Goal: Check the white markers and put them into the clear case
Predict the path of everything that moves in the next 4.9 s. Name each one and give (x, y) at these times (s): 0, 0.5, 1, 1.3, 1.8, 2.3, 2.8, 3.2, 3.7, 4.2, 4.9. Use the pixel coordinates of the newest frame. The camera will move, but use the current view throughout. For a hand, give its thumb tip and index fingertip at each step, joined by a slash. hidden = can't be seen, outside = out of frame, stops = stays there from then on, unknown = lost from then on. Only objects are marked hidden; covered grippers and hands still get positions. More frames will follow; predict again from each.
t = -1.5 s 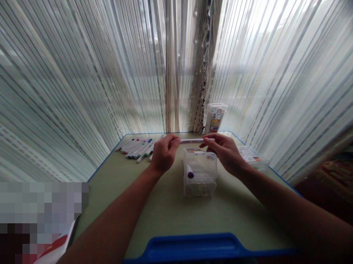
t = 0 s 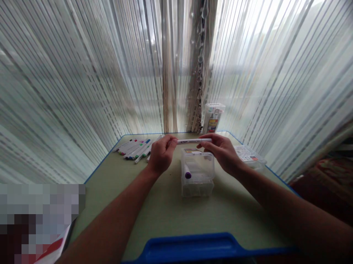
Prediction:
left hand: (177, 140)/(178, 144) (177, 140)/(178, 144) (177, 140)/(178, 145) (177, 140)/(178, 145) (179, 142)/(179, 145) (177, 141)/(179, 143) (178, 141)/(179, 144) (177, 141)/(179, 144) (176, 141)/(179, 141) (177, 138)/(175, 139) (172, 136)/(175, 136)
right hand: (200, 143)/(199, 141) (199, 142)/(200, 141) (200, 141)/(200, 141) (200, 141)/(200, 141) (200, 139)/(200, 142) (199, 141)/(199, 141) (201, 139)/(201, 141) (199, 141)/(200, 141) (203, 137)/(201, 139) (202, 138)/(202, 137) (209, 132)/(204, 134)

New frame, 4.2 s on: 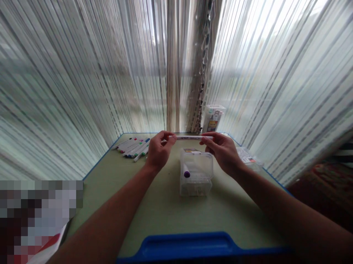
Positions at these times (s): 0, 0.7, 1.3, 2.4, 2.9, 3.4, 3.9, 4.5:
left hand: (177, 138)/(175, 139) (172, 136)/(175, 136) (181, 141)/(175, 141) (183, 141)/(176, 142) (177, 136)/(176, 141) (173, 135)/(175, 140) (183, 142)/(176, 142) (176, 137)/(177, 139)
right hand: (202, 139)/(201, 138) (208, 133)/(204, 135) (200, 141)/(204, 141) (200, 140)/(203, 141) (205, 135)/(203, 140) (207, 134)/(202, 138) (199, 141)/(201, 142) (207, 135)/(203, 136)

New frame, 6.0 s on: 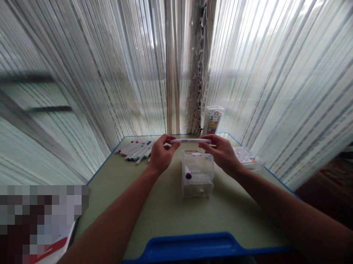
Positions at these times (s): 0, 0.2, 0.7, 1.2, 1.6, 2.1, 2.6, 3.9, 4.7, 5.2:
left hand: (181, 143)/(176, 141) (180, 142)/(177, 141) (175, 140)/(178, 139) (183, 144)/(177, 142) (179, 141)/(177, 139) (174, 140)/(177, 138) (173, 138)/(174, 136) (178, 141)/(174, 138) (182, 141)/(176, 142) (176, 137)/(176, 140)
right hand: (198, 144)/(200, 142) (199, 142)/(200, 141) (209, 136)/(204, 135) (200, 141)/(201, 141) (203, 138)/(202, 139) (211, 133)/(206, 135) (204, 138)/(204, 135) (202, 139)/(203, 135) (201, 139)/(202, 141) (208, 133)/(203, 139)

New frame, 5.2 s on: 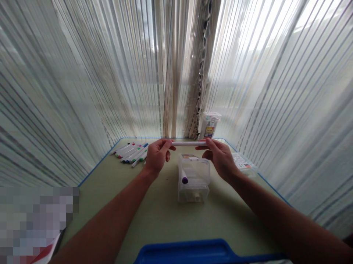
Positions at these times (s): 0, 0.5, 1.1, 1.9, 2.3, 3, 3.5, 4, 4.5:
left hand: (174, 140)/(174, 143) (182, 145)/(175, 144) (180, 146)/(175, 143) (175, 141)/(175, 141) (181, 146)/(176, 146) (179, 146)/(175, 145) (176, 142)/(175, 143) (171, 139)/(175, 140) (178, 143)/(175, 144)
right hand: (205, 137)/(201, 143) (198, 145)/(199, 145) (198, 146)/(201, 142) (203, 140)/(200, 142) (199, 145)/(200, 144) (198, 145)/(199, 145) (200, 143)/(200, 143) (206, 139)/(201, 139) (202, 140)/(201, 145)

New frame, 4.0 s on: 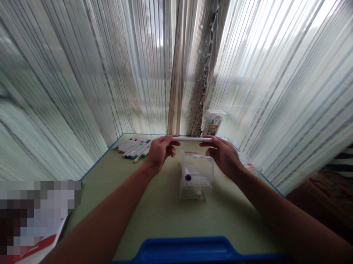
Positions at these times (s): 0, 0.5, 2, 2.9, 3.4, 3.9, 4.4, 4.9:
left hand: (175, 137)/(179, 138) (182, 141)/(178, 142) (176, 137)/(179, 137) (185, 144)/(178, 143) (183, 143)/(178, 142) (181, 142)/(179, 141) (174, 139)/(178, 137) (174, 138)/(179, 138)
right hand: (210, 138)/(205, 138) (206, 139)/(205, 144) (212, 136)/(206, 139) (201, 144)/(204, 146) (201, 144)/(202, 146) (204, 142)/(203, 144) (210, 136)/(202, 138) (210, 136)/(203, 140)

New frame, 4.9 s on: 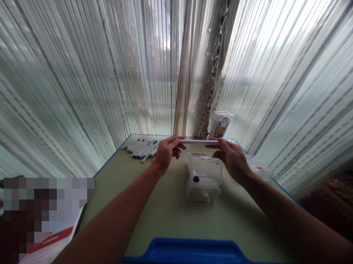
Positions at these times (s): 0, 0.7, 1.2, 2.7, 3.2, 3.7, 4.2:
left hand: (181, 140)/(186, 139) (191, 147)/(185, 146) (190, 147)/(186, 146) (183, 141)/(186, 141) (182, 141)/(185, 142) (189, 146)/(185, 147) (189, 146)/(184, 147)
right hand: (218, 138)/(211, 142) (208, 147)/(209, 147) (207, 147)/(209, 147) (215, 140)/(212, 141) (217, 139)/(212, 141) (210, 144)/(210, 147) (207, 147)/(209, 148)

